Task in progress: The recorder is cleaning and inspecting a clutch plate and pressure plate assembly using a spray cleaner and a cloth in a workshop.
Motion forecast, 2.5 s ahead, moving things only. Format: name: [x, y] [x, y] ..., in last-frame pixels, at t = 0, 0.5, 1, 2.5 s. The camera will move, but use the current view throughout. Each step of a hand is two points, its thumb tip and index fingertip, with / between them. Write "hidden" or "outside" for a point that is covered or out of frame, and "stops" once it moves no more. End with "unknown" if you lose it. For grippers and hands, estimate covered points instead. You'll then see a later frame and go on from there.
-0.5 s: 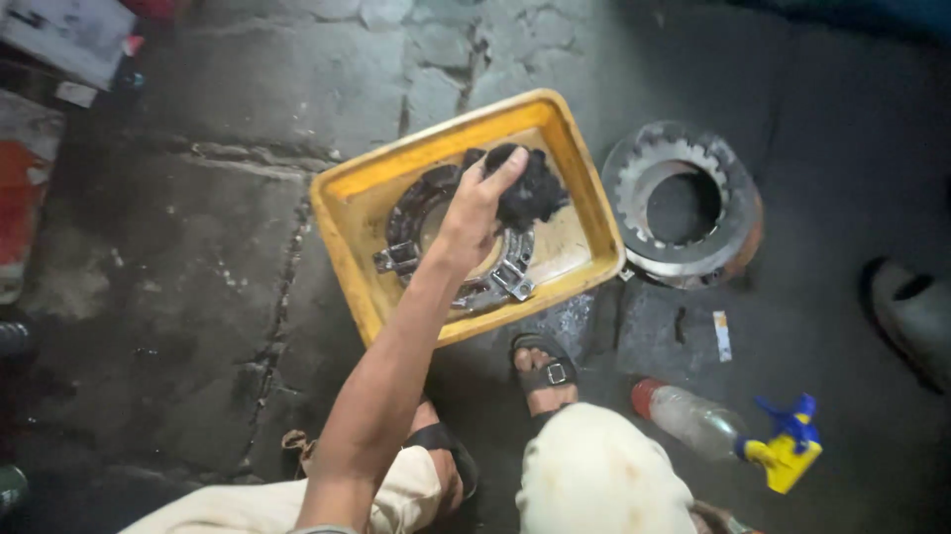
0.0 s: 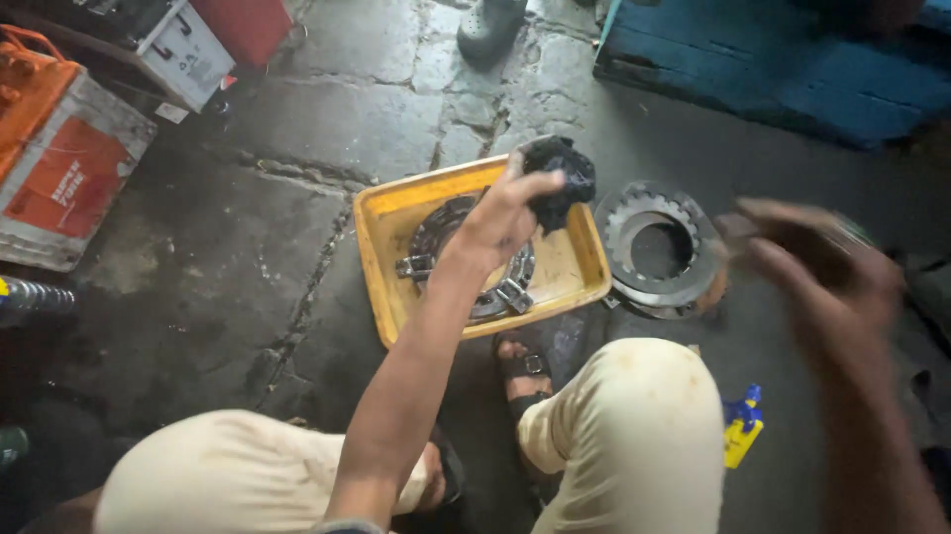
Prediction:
black cleaning cloth: [556, 178] [558, 191] [502, 173] [416, 126]
left hand: [553, 184]/[547, 153] [523, 211]/[540, 184] [491, 154]/[480, 151] [397, 69]/[392, 85]
right hand: [753, 261]/[755, 228] [588, 162]/[587, 152] [504, 189]/[508, 183] [463, 186]/[474, 183]

